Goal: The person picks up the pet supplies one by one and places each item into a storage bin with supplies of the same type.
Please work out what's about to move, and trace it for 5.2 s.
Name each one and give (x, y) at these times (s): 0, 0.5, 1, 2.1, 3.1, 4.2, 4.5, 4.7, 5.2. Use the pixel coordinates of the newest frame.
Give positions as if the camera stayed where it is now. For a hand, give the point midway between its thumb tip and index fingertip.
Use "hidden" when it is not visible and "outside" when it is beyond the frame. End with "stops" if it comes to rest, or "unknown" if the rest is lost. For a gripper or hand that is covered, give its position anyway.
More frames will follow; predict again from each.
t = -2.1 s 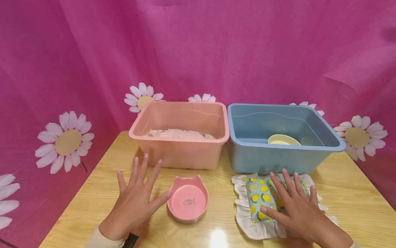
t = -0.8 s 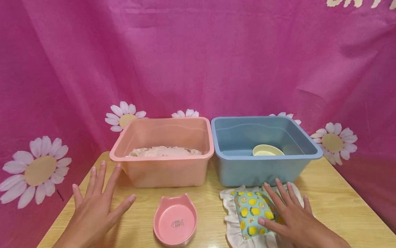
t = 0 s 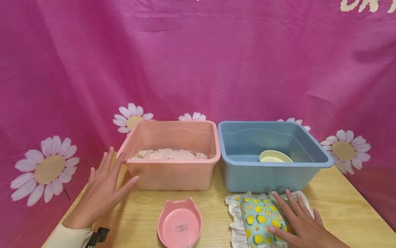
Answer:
lemon-print pillow with white ruffle: (270, 221) (270, 221) (270, 221) (270, 221) (270, 221) (270, 221) (270, 221) (270, 221) (266, 215)
left hand: (136, 163) (136, 153) (139, 150) (142, 149) (143, 153) (140, 160) stops
right hand: (271, 204) (268, 208) (267, 206) (264, 210) (263, 214) (260, 212) (263, 214) stops

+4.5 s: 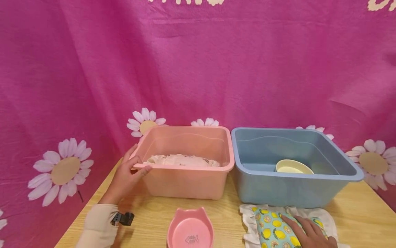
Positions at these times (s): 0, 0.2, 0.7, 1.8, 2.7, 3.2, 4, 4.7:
lemon-print pillow with white ruffle: (288, 232) (288, 232) (285, 231) (273, 227) (271, 223) (268, 219) (267, 216) (262, 210)
right hand: (280, 229) (280, 230) (280, 230) (276, 225) (274, 220) (273, 217) (272, 218) (267, 209)

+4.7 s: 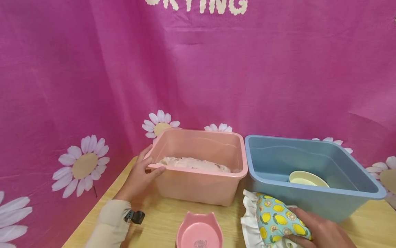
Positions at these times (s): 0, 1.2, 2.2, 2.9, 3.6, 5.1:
lemon-print pillow with white ruffle: (277, 220) (270, 209) (265, 207) (258, 198) (252, 190) (248, 180)
right hand: (281, 219) (277, 209) (273, 209) (268, 200) (260, 193) (257, 182)

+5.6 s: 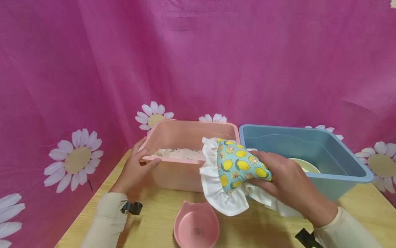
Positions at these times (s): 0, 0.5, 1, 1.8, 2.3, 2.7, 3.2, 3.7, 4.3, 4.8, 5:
lemon-print pillow with white ruffle: (238, 165) (238, 161) (235, 159) (227, 153) (219, 151) (214, 147) (208, 143) (205, 138) (197, 133) (195, 128) (191, 126)
right hand: (247, 167) (248, 164) (246, 162) (238, 155) (230, 152) (226, 148) (221, 146) (216, 140) (208, 136) (206, 132) (202, 130)

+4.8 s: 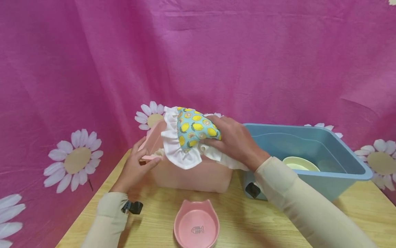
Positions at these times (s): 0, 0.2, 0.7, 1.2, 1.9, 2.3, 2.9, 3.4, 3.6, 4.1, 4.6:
lemon-print pillow with white ruffle: (194, 127) (190, 125) (186, 126) (186, 128) (186, 130) (184, 131) (186, 132) (188, 139) (188, 143) (191, 144) (194, 144)
right hand: (205, 131) (201, 129) (196, 128) (198, 131) (198, 133) (196, 133) (197, 137) (196, 142) (197, 143) (197, 140) (197, 136)

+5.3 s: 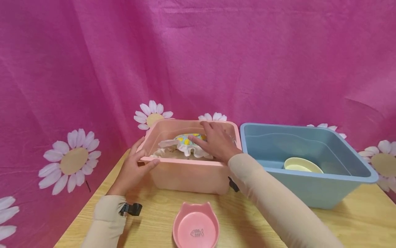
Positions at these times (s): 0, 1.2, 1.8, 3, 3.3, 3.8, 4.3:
right hand: (198, 130) (201, 121) (207, 124) (217, 146) (221, 153) (220, 165) (214, 180)

